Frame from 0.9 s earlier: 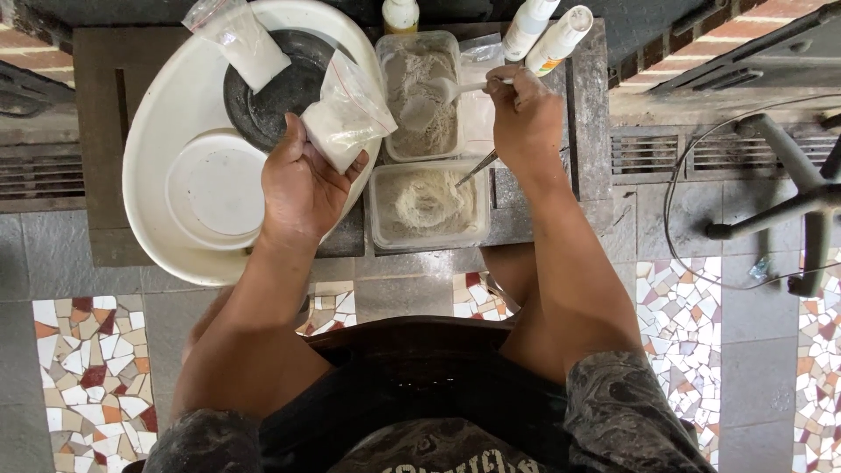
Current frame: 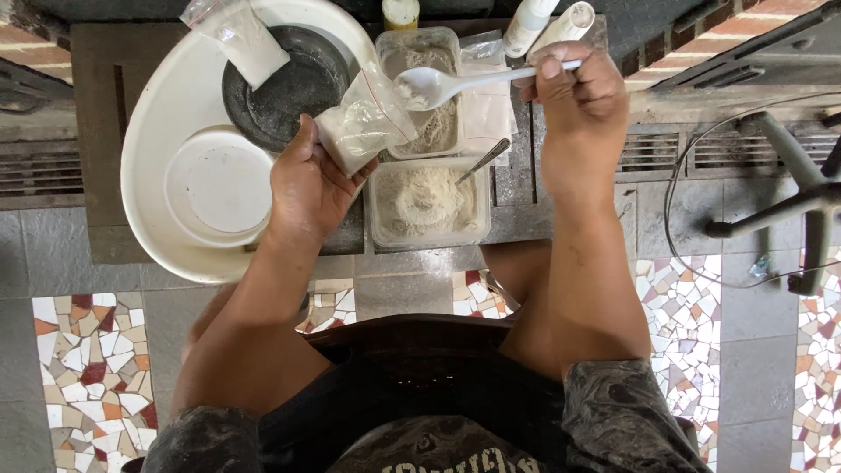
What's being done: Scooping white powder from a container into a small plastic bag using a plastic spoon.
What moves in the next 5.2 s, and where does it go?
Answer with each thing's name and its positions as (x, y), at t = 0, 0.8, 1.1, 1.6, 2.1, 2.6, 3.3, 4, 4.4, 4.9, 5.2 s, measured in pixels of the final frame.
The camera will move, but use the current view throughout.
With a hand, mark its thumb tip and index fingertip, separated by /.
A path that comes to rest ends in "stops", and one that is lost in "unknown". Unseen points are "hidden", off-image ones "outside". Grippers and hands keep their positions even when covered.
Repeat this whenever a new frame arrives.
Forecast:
white plastic spoon: (476, 79) (441, 119) (483, 79) (470, 77) (461, 95) (467, 87) (488, 75) (456, 105) (456, 108) (466, 87) (474, 83)
right hand: (548, 60)/(540, 62) (495, 116)/(475, 129) (557, 68)/(544, 81) (506, 80)/(496, 74) (478, 92)/(473, 94) (495, 88)/(485, 82) (567, 55)/(554, 64) (525, 104)/(504, 106) (528, 101)/(506, 108) (496, 84)/(487, 78) (514, 82)/(498, 80)

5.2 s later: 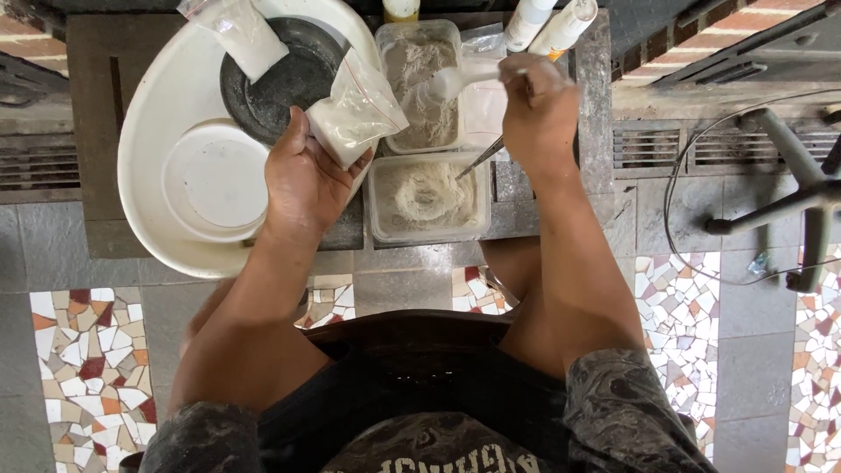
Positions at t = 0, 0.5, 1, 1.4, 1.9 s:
small zip bag of white powder: (355, 112) (356, 112) (364, 121) (368, 127) (375, 128)
white plastic spoon: (476, 76) (466, 83) (487, 71) (504, 67) (485, 83)
left hand: (292, 110)/(335, 100) (294, 112)/(337, 101) (303, 117)/(347, 109) (309, 121)/(347, 114) (312, 121)/(355, 113)
right hand: (516, 76)/(500, 73) (500, 81)/(489, 75) (520, 64)/(512, 61) (583, 42)/(572, 51) (553, 58)/(542, 66)

